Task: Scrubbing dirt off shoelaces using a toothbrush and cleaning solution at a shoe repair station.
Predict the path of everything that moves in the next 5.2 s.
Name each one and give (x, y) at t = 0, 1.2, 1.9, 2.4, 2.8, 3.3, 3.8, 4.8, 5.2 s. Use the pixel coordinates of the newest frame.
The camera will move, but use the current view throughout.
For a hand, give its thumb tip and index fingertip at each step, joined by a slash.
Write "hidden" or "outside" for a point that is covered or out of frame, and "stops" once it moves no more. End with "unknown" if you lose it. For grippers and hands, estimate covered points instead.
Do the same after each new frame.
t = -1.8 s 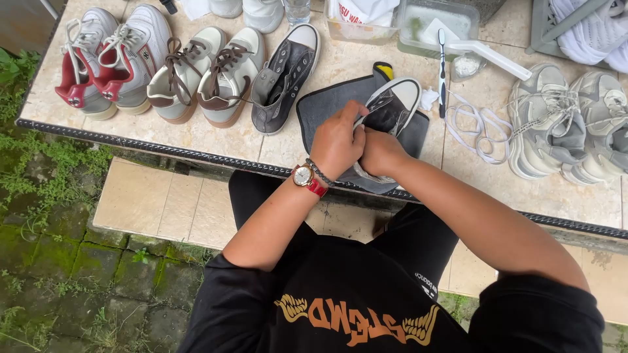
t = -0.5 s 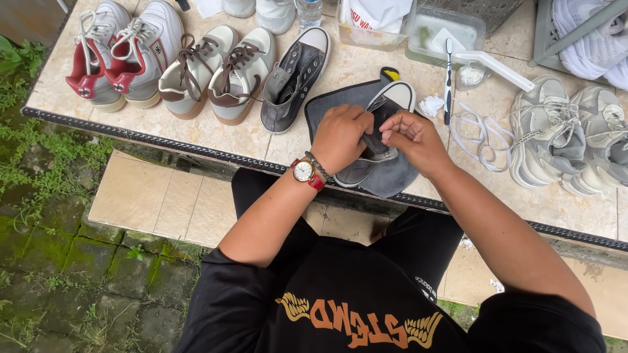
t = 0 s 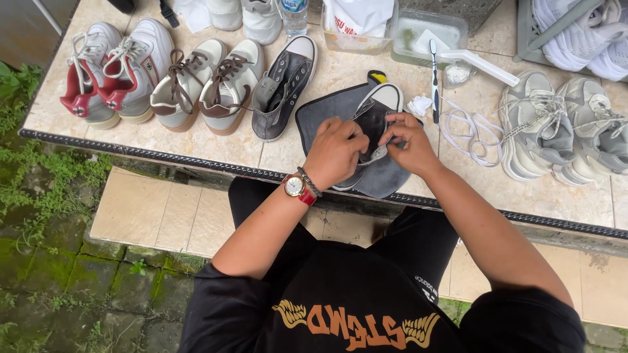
white shoelace: (469, 133) (462, 124) (452, 85) (338, 114) (347, 116) (334, 90) (346, 104) (381, 111) (392, 119)
left hand: (355, 146)/(363, 152) (386, 156)/(377, 164) (392, 131)/(374, 87) (346, 109)/(341, 106) (351, 113)/(347, 111) (338, 80)/(339, 71) (337, 102)/(339, 71) (350, 106)/(344, 121) (338, 95)/(342, 90)
right hand: (391, 145)/(380, 141) (457, 133)/(468, 127) (469, 86)/(476, 74) (388, 120)/(394, 116) (387, 118)/(390, 115) (415, 98)/(412, 92) (425, 98)/(420, 99) (507, 117)/(512, 120) (572, 107)/(570, 109)

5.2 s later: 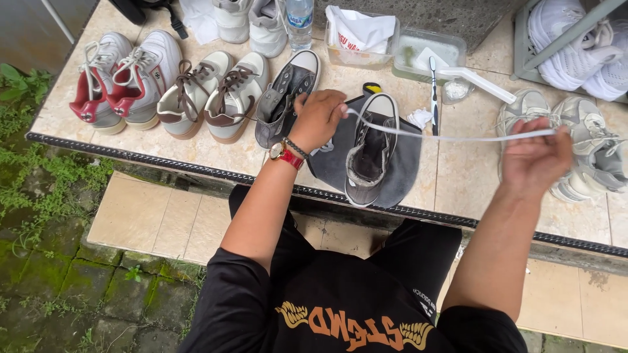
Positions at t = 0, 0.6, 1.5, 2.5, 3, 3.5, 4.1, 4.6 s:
white shoelace: (392, 131) (393, 149) (395, 133) (365, 69) (339, 94) (336, 101) (394, 142) (434, 154)
left hand: (341, 109)/(345, 104) (379, 118)/(377, 135) (396, 50)/(410, 48) (225, 11)/(239, 3) (210, 17)/(216, 18) (217, 27)/(221, 33) (304, 76)/(305, 60) (378, 127)/(391, 114)
right hand: (561, 127)/(559, 129) (446, 121)/(440, 133) (425, 104)/(418, 116) (503, 130)/(499, 137) (464, 143)/(459, 146) (467, 136)/(466, 147) (512, 120)/(516, 132) (424, 101)/(429, 102)

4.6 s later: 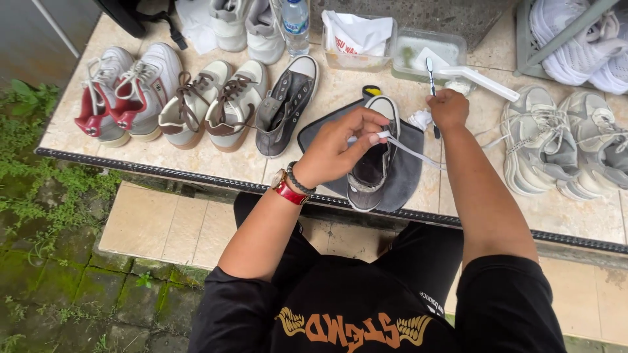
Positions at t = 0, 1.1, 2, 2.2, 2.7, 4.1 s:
white shoelace: (432, 162) (399, 138) (414, 115) (413, 114) (421, 125) (420, 124)
black and white toothbrush: (434, 97) (429, 105) (412, 73) (447, 44) (424, 97) (465, 71)
left hand: (374, 136)/(386, 122) (392, 112)/(389, 88) (389, 113)/(385, 88) (378, 112)/(374, 90) (390, 123)/(387, 101) (381, 120)/(377, 100)
right hand: (430, 97)/(435, 98) (415, 140)/(406, 111) (401, 139)/(401, 119) (434, 129)/(434, 109) (405, 151)/(405, 132) (437, 140)/(436, 120)

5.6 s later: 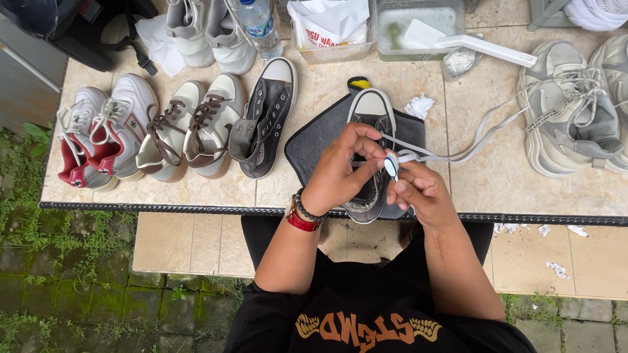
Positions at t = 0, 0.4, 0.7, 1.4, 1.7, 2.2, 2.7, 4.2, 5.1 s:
white shoelace: (417, 153) (408, 151) (417, 151) (419, 152) (418, 152) (406, 149) (414, 150) (409, 147) (403, 146)
black and white toothbrush: (400, 186) (422, 176) (405, 182) (407, 179) (405, 187) (418, 180) (403, 187) (395, 206) (416, 182)
left hand: (383, 161)/(379, 135) (364, 152)/(360, 133) (379, 158)/(376, 141) (377, 161)/(374, 136) (374, 158)/(371, 135) (368, 159)/(365, 136) (373, 164)/(372, 139) (372, 170)/(371, 148) (346, 165)/(347, 144)
right hand: (398, 183)/(394, 155) (424, 168)/(425, 137) (403, 179)/(401, 147) (409, 179)/(407, 154) (404, 184)/(393, 152) (421, 177)/(413, 139) (399, 187)/(393, 148) (397, 206)/(370, 170) (419, 177)/(417, 140)

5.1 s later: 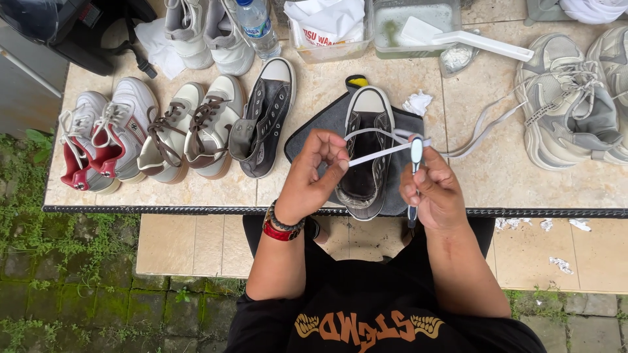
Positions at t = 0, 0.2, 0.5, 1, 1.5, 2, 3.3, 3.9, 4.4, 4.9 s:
white shoelace: (399, 142) (399, 142) (405, 146) (402, 146) (404, 145) (407, 145) (412, 147) (408, 145) stops
black and white toothbrush: (414, 178) (423, 175) (393, 184) (408, 182) (405, 188) (392, 193) (404, 192) (409, 183) (409, 180) (392, 197)
left hand: (344, 163)/(344, 142) (330, 154)/(329, 140) (378, 155)/(382, 141) (372, 154)/(372, 160) (375, 156)/(374, 163) (378, 160)/(376, 165) (380, 166)/(378, 161) (372, 162)/(372, 162) (366, 158)/(366, 160) (372, 161)/(372, 163)
right hand: (417, 173)/(414, 136) (427, 168)/(425, 132) (392, 181)/(390, 148) (413, 179)/(408, 142) (407, 185)/(396, 146) (391, 189)/(382, 154) (401, 187)/(391, 151) (410, 176)/(403, 149) (411, 175)/(405, 141) (389, 196)/(380, 159)

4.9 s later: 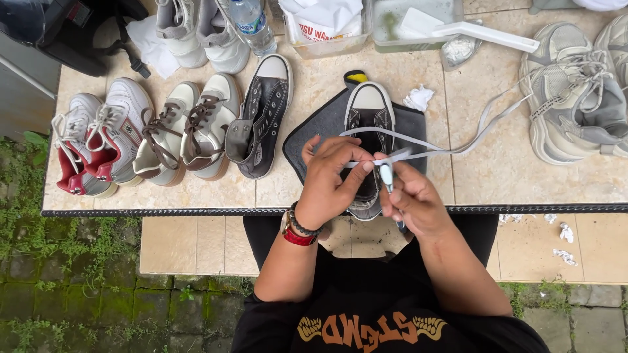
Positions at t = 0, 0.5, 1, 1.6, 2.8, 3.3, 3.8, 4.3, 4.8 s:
black and white toothbrush: (394, 196) (405, 185) (428, 170) (414, 179) (404, 183) (400, 189) (392, 197) (400, 186) (410, 182)
left hand: (372, 161)/(372, 163) (368, 161)/(368, 163) (356, 155)/(357, 159) (366, 156)/(366, 160) (365, 157)/(362, 125) (378, 162)/(380, 166) (373, 161)/(373, 166) (371, 164)/(370, 169) (364, 160)/(362, 167)
right hand: (390, 195)/(381, 156) (405, 178)/(400, 143) (434, 162)/(428, 124) (418, 172)/(412, 137) (403, 182)/(404, 148) (399, 188)/(393, 149) (388, 197)/(381, 154) (398, 183)/(398, 154) (413, 174)/(411, 142)

